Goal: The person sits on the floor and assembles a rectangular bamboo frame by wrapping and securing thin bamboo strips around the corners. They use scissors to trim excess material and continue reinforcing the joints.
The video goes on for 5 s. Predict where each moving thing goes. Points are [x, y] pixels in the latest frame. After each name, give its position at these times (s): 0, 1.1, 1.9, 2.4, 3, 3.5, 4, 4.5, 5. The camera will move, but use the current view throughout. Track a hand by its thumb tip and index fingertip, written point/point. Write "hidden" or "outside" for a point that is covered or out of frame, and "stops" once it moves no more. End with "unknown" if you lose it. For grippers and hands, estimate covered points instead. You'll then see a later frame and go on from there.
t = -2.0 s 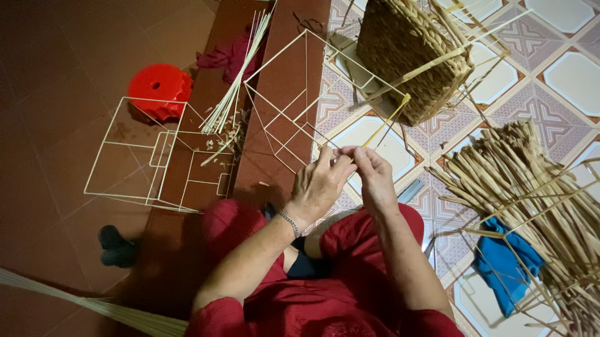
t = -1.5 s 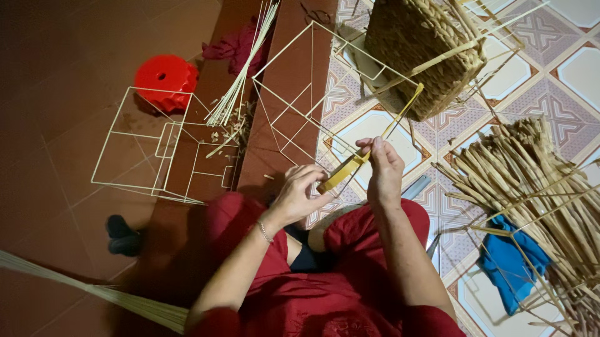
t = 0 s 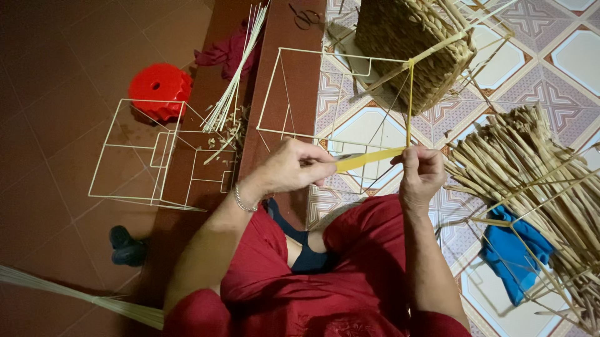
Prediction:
rectangular wire basket frame: [336, 122] [355, 123] [354, 123] [353, 122] [348, 125] [344, 116] stops
roll of yellow tape: [336, 165] [234, 136] [233, 136] [224, 132] [219, 146] [230, 145] [237, 148] [237, 151] [236, 155]
left hand: [332, 170]/[337, 168] [264, 138]/[243, 139] [259, 133]/[248, 131] [261, 138]/[276, 134] [277, 139]/[274, 144] [284, 148]/[275, 154] [297, 150]/[294, 147] [300, 158]/[289, 155] [300, 158]/[290, 157]
right hand: [410, 150]/[412, 154] [431, 149]/[435, 155] [428, 150]/[433, 155] [434, 150]/[437, 155] [379, 151]/[384, 147] [399, 120]/[399, 110] [422, 111]/[429, 113] [345, 138]/[350, 135] [344, 143]/[352, 140]

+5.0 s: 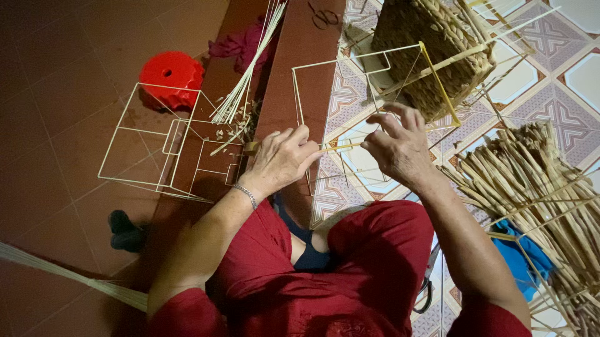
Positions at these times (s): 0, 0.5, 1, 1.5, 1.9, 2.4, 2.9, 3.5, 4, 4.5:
rectangular wire basket frame: [367, 117] [372, 119] [373, 118] [378, 119] [378, 118] [379, 116] [383, 115] [396, 111] [336, 141] [338, 152]
roll of yellow tape: [255, 148] [257, 151] [258, 153] [258, 150] [258, 147] [294, 157] [289, 164] [310, 173] [357, 155] [368, 183]
left hand: [319, 156]/[308, 154] [319, 155]/[310, 155] [309, 151]/[315, 147] [319, 148]/[316, 147] [317, 146]/[314, 147] [298, 165]/[296, 127] [263, 171]/[280, 173] [306, 176]/[303, 184] [339, 152]/[350, 153] [362, 183]/[361, 185]
right hand: [363, 144]/[372, 142] [370, 144]/[378, 141] [376, 139]/[379, 130] [383, 138]/[396, 121] [377, 138]/[393, 122] [320, 151]/[323, 148] [325, 152]/[328, 148] [340, 126]/[346, 128] [433, 138]/[430, 143] [425, 173]/[424, 174]

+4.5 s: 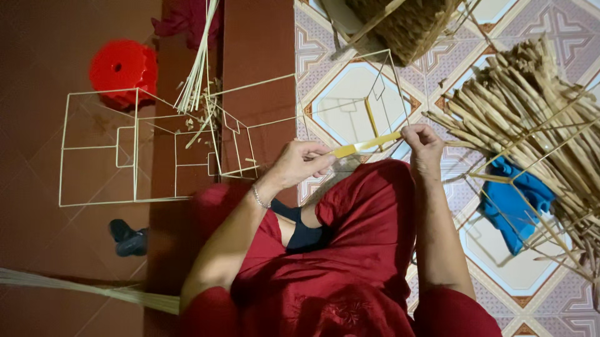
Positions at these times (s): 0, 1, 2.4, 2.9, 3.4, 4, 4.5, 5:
rectangular wire basket frame: [309, 122] [326, 120] [342, 111] [334, 111] [334, 114] [338, 108] stops
roll of yellow tape: [339, 156] [211, 181] hidden hidden hidden hidden hidden hidden
left hand: [332, 158]/[333, 159] [227, 178]/[210, 180] [261, 168]/[259, 164] [256, 164]/[256, 163] [262, 165]/[260, 162] [268, 165]/[266, 162] [269, 164]/[266, 165] [273, 165]/[267, 165]
right hand: [406, 129]/[406, 131] [415, 128]/[420, 124] [451, 113]/[451, 112] [368, 133]/[369, 131] [430, 122]/[435, 120] [345, 143]/[344, 137] [319, 151]/[317, 146] [326, 150]/[325, 143]

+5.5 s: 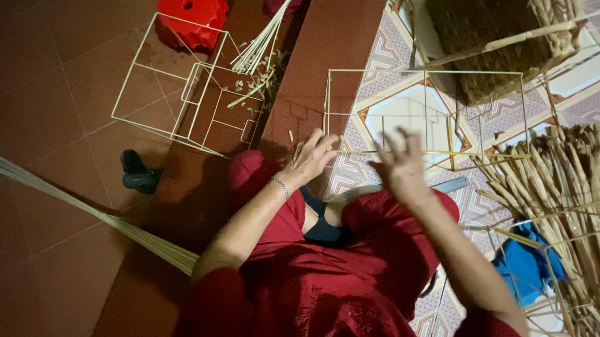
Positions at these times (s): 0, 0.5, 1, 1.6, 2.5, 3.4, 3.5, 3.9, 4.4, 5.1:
left hand: [335, 154]/[336, 138] [311, 161]/[312, 142] [326, 82]/[322, 81] [324, 80]/[324, 85] [313, 94]/[316, 91] [327, 86]/[326, 88] [327, 84]/[326, 87] [333, 81]/[327, 85] [304, 81]/[301, 83] [271, 43]/[265, 29]
right hand: [369, 160]/[375, 141] [326, 149]/[331, 145] [325, 150]/[334, 149] [323, 148]/[333, 151] [324, 149]/[335, 151] [325, 147]/[335, 149] stops

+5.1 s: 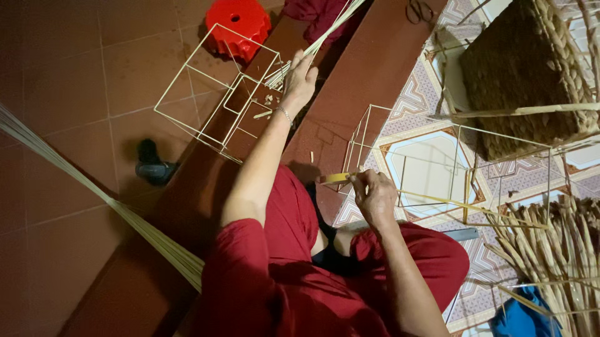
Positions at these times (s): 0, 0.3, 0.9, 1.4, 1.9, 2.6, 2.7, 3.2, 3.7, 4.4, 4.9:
rectangular wire basket frame: [448, 167] [449, 167] [450, 167] [447, 164] [451, 172] [466, 127] [460, 128] [434, 133] [438, 137] [444, 137] [452, 139]
roll of yellow tape: [335, 179] [336, 177] [332, 179] [321, 186] [331, 193] [469, 172] [472, 180] [461, 184] [399, 152] [332, 111] [319, 111]
left hand: [313, 68]/[311, 54] [338, 156]/[331, 153] [323, 176]/[322, 182] [320, 171]/[315, 181] [330, 176]/[325, 184] [432, 183]/[446, 167] [441, 182]/[456, 174] [447, 174]/[451, 178] [404, 136]/[392, 143] [359, 127]/[333, 115] [359, 121]/[369, 123]
right hand: [351, 177]/[360, 181] [352, 175]/[363, 180] [352, 173]/[363, 178] [349, 174]/[358, 179] [353, 172]/[359, 176] [571, 148]/[570, 161] [560, 172]/[560, 176] [513, 181]/[515, 184] [514, 180]/[513, 188] [519, 184]/[519, 191] [522, 182]/[521, 187]

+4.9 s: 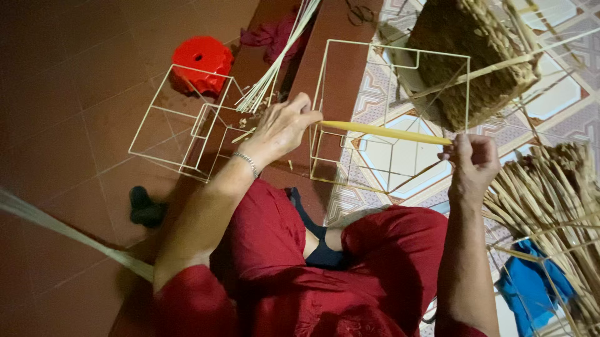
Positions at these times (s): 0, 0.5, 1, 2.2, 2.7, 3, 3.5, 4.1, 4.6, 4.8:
rectangular wire basket frame: [389, 114] [390, 119] [385, 115] [387, 114] [391, 110] [394, 112] [391, 111] [413, 100] [372, 141] [373, 144]
roll of yellow tape: [270, 120] [258, 123] hidden hidden [319, 151] [306, 158] [312, 173] [341, 148] [402, 173] [406, 180]
left hand: [307, 119]/[317, 119] [313, 123]/[308, 127] [315, 129]/[327, 121] [336, 143]/[333, 142] [326, 159]/[319, 118] [299, 177]/[297, 164] [306, 161]/[310, 163] [322, 148]/[328, 158] [390, 168]/[398, 170] [399, 173]/[403, 179]
right hand: [462, 136]/[463, 140] [399, 137]/[406, 129] [453, 131]/[455, 128] [382, 137]/[396, 135] [342, 139]/[350, 139] [343, 138]/[353, 140] [332, 142]/[343, 145] [407, 95]/[409, 99] [475, 163]/[473, 166] [462, 176]/[464, 178]

